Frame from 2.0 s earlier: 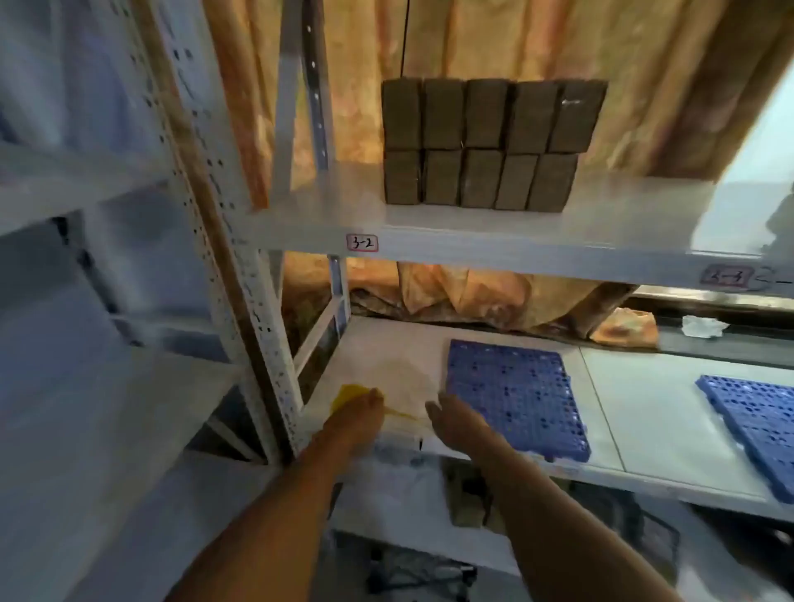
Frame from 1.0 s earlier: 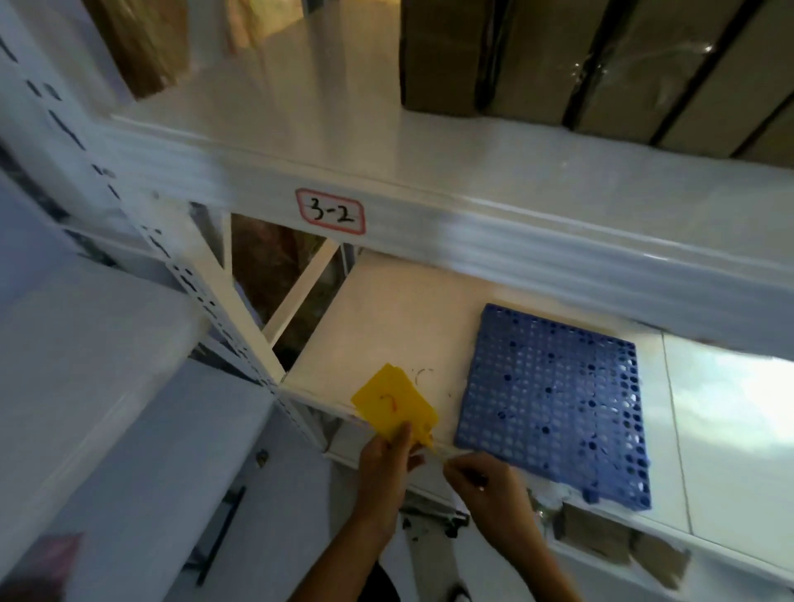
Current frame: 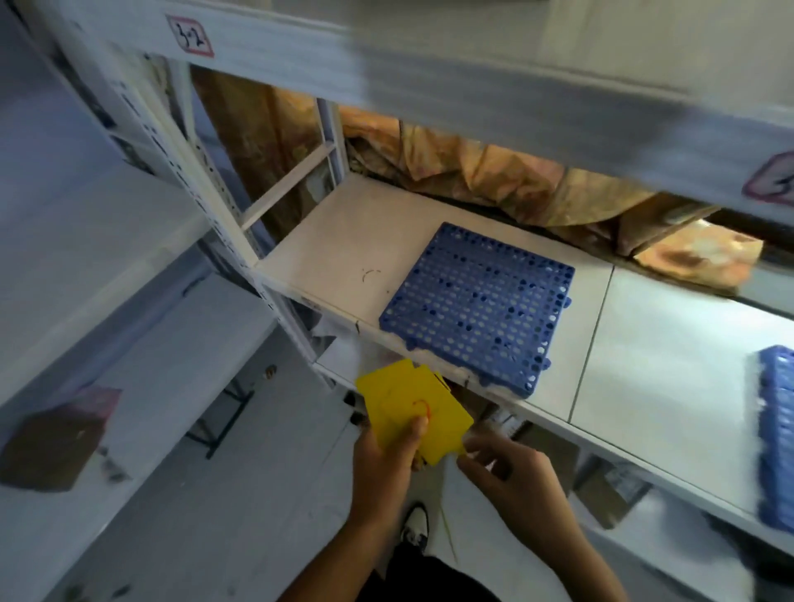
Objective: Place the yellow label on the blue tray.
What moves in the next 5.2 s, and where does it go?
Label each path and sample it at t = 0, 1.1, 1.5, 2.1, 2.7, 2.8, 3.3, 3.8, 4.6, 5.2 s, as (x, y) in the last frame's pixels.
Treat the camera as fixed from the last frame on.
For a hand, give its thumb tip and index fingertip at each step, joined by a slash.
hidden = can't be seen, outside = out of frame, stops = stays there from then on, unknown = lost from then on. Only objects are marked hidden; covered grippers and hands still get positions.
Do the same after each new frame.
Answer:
yellow label tag: (419, 410) outside outside outside stops
yellow label tag: (397, 400) outside outside outside (780, 559) (734, 544) (475, 444) (423, 327) (407, 314) (385, 316)
left hand: (420, 420)/(411, 409) outside outside outside outside (783, 592)/(783, 587) (485, 474)/(497, 477) (382, 344)/(389, 351) (367, 319)/(376, 311) (377, 233)/(398, 229)
right hand: (461, 465)/(460, 453) outside outside outside outside outside (518, 494)/(518, 476) (450, 351)/(452, 350) (428, 329)/(438, 316) (372, 252)/(385, 257)

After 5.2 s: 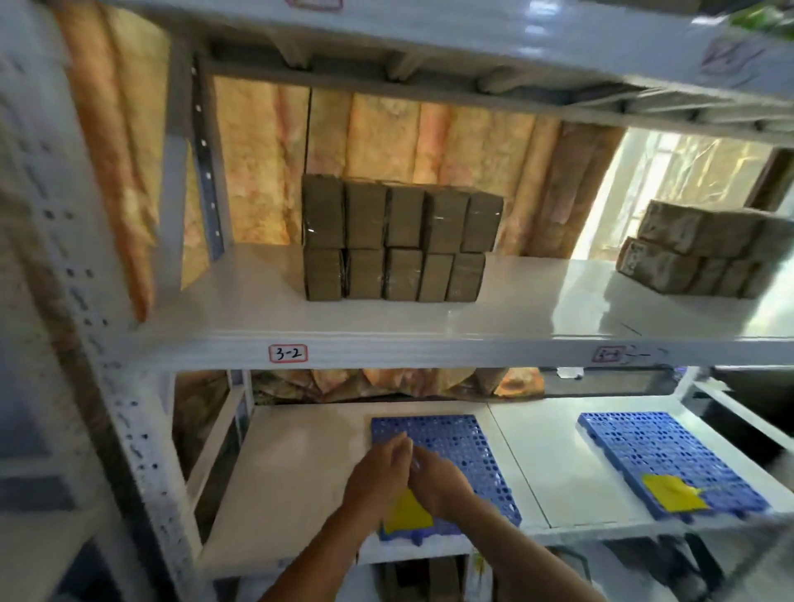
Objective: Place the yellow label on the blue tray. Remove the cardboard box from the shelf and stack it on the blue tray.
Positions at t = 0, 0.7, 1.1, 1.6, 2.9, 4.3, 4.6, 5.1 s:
small cardboard box: (324, 211) (324, 211) (328, 210) (324, 187) (568, 412) (620, 424) stops
small cardboard box: (365, 215) (365, 215) (364, 210) (367, 189) (607, 412) (638, 423) (639, 421) (644, 420)
left hand: (406, 440)/(406, 432) (309, 236)/(313, 228) (311, 176)/(322, 182) (303, 170)/(300, 159) (635, 470)/(608, 432) (636, 422)/(626, 429) (633, 422)/(620, 430) (648, 417)/(623, 414)
right hand: (404, 457)/(401, 459) (375, 265)/(365, 254) (366, 174)/(372, 179) (372, 166)/(390, 144) (682, 469)/(670, 441) (658, 427)/(650, 424) (660, 425)/(653, 426) (689, 419)/(679, 428)

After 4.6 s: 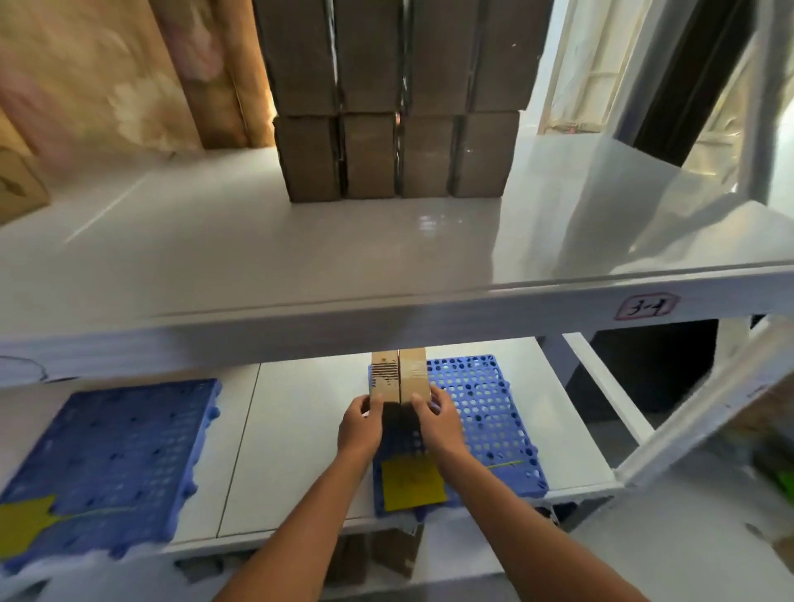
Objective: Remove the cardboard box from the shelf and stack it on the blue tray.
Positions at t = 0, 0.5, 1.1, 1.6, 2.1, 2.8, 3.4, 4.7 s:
small cardboard box: outside outside outside outside outside outside hidden (434, 569)
small cardboard box: (20, 174) (20, 174) (20, 174) (20, 174) (38, 184) outside outside (508, 521)
left hand: (378, 390)/(376, 396) (328, 402)/(328, 389) outside outside outside outside unknown
right hand: (415, 393)/(424, 388) (377, 407)/(383, 413) outside outside outside outside unknown

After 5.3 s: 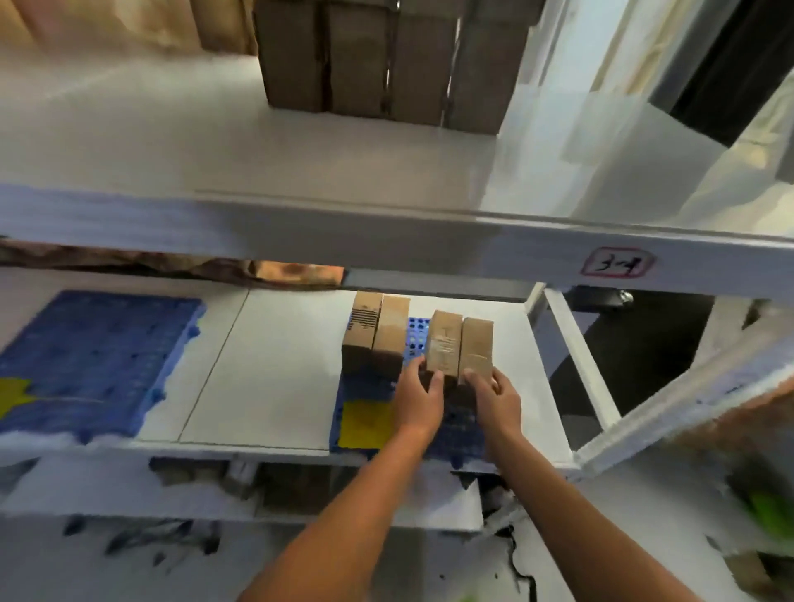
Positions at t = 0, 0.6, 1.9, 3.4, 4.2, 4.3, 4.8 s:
small cardboard box: (443, 348) (423, 347) stops
small cardboard box: (475, 353) (448, 331) hidden hidden hidden hidden hidden
left hand: (439, 369)/(426, 355) (372, 352)/(367, 332) outside outside outside outside unknown
right hand: (466, 373)/(471, 368) (445, 344)/(449, 343) outside/(83, 277) outside outside outside unknown

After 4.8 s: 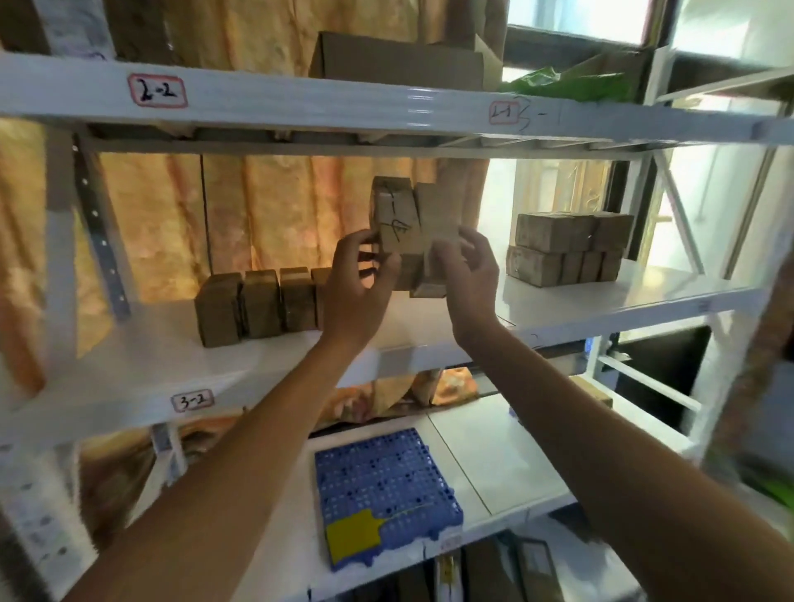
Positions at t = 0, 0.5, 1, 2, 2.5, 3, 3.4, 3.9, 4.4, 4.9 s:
small cardboard box: (396, 230) (526, 359) (656, 471) (555, 381) (542, 392) (539, 385) stops
small cardboard box: (437, 236) (574, 354) (701, 473) (580, 374) (567, 385) (563, 379) stops
small cardboard box: (298, 299) (298, 299) (298, 299) (298, 299) (298, 299) (298, 299) (298, 299) (298, 299) (298, 299) (305, 274)
small cardboard box: (321, 294) (321, 294) (321, 294) (321, 294) (321, 294) (321, 294) (321, 294) (321, 294) (321, 294) (339, 272)
left hand: (393, 254)/(377, 234) (534, 390)/(521, 374) (678, 480)/(654, 466) (586, 373)/(555, 374) (571, 375)/(540, 379) (572, 359)/(554, 361) (579, 373)/(553, 372) (433, 366)/(397, 352) (301, 292)/(286, 267) (325, 302)/(321, 281)
right hand: (442, 241)/(454, 226) (583, 361)/(587, 346) (700, 479)/(705, 464) (580, 366)/(575, 370) (566, 369)/(565, 377) (590, 353)/(584, 353) (597, 371)/(569, 376) (450, 369)/(434, 362) (342, 264)/(350, 281) (342, 274)/(335, 286)

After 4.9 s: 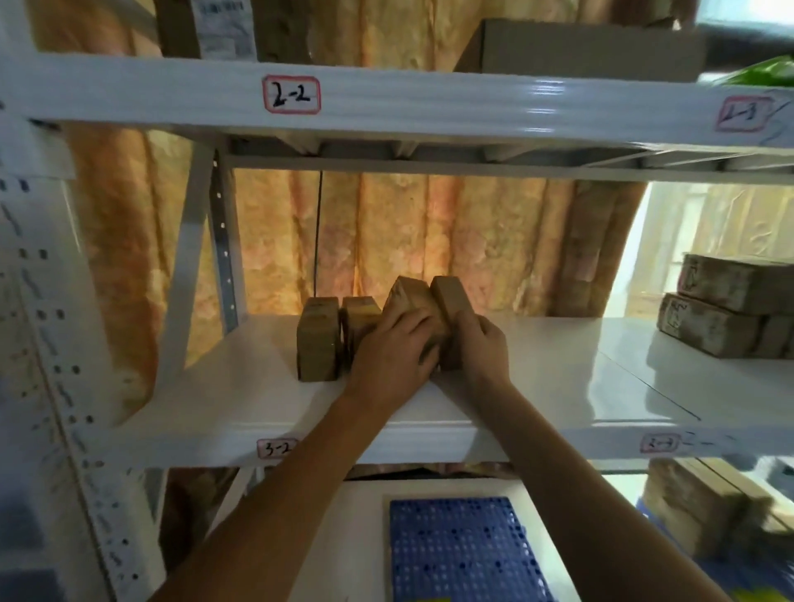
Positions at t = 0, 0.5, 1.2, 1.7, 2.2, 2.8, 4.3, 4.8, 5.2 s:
small cardboard box: (414, 310) (427, 309) (472, 327) outside outside outside (775, 487) stops
small cardboard box: (454, 313) (466, 316) (517, 334) outside outside outside (786, 492) outside outside
left hand: (434, 348)/(433, 322) (437, 347)/(423, 329) (487, 382)/(468, 317) outside outside outside (722, 472)/(685, 469) (735, 463)/(694, 448) (733, 565)/(666, 529)
right hand: (459, 316)/(447, 329) (477, 318)/(472, 314) (524, 331)/(522, 325) outside outside outside outside outside outside/(731, 588)

